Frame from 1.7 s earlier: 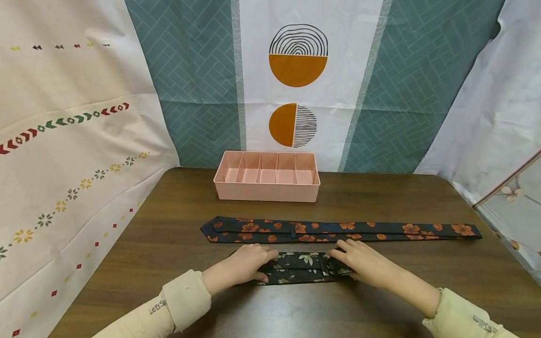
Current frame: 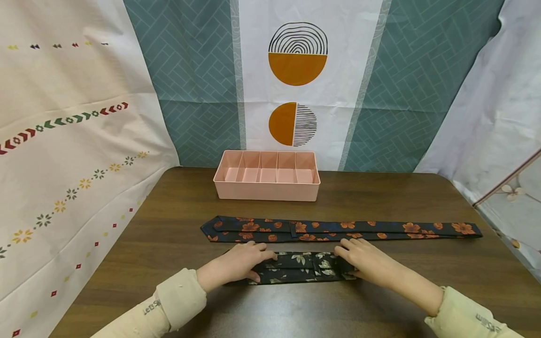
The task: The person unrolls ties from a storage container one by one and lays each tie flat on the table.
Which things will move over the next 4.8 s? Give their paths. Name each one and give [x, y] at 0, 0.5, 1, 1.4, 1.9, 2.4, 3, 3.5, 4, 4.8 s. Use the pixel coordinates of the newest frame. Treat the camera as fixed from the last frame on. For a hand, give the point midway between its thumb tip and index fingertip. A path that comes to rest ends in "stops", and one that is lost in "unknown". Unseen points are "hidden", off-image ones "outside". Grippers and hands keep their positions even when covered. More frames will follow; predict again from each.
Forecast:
left hand: [267, 272] [266, 271] [263, 271] [262, 270] [259, 269] [257, 269] [256, 269] [252, 269] stops
right hand: [341, 265] [344, 265] [346, 263] [348, 262] [351, 261] [353, 262] [357, 262] [361, 263] [363, 263] [367, 259]

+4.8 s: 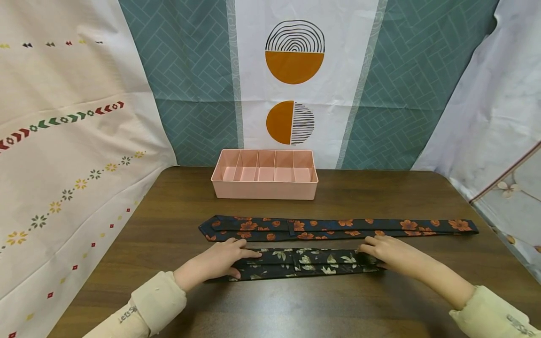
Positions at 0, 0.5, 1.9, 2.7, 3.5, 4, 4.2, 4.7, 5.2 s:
black tie with pale green flowers: [307, 263] [308, 263] [312, 262] [315, 262] [318, 262] stops
right hand: [365, 256] [372, 259] [383, 259] [391, 261] [398, 260] [400, 262] [402, 262] [403, 260] [405, 258]

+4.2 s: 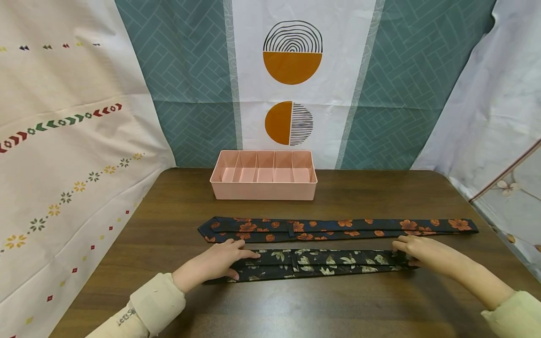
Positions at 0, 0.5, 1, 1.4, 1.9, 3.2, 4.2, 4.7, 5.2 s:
black tie with pale green flowers: [318, 263] [319, 263] [320, 263] [321, 263] [322, 263] [325, 263] [327, 263] stops
right hand: [401, 262] [402, 260] [405, 258] [406, 261] [410, 262] [418, 259] [426, 261] [431, 259] [436, 261]

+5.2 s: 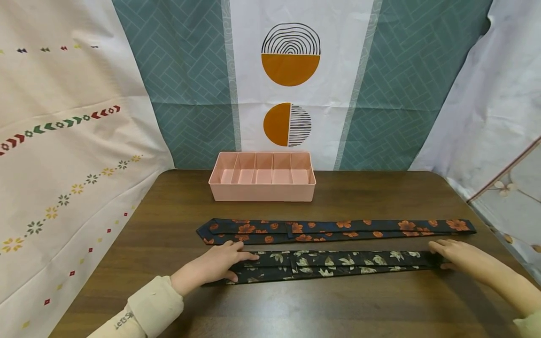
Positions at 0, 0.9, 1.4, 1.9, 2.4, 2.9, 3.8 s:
right hand: [434, 261] [442, 261] [444, 260] [448, 259] [453, 262] [459, 265] unknown

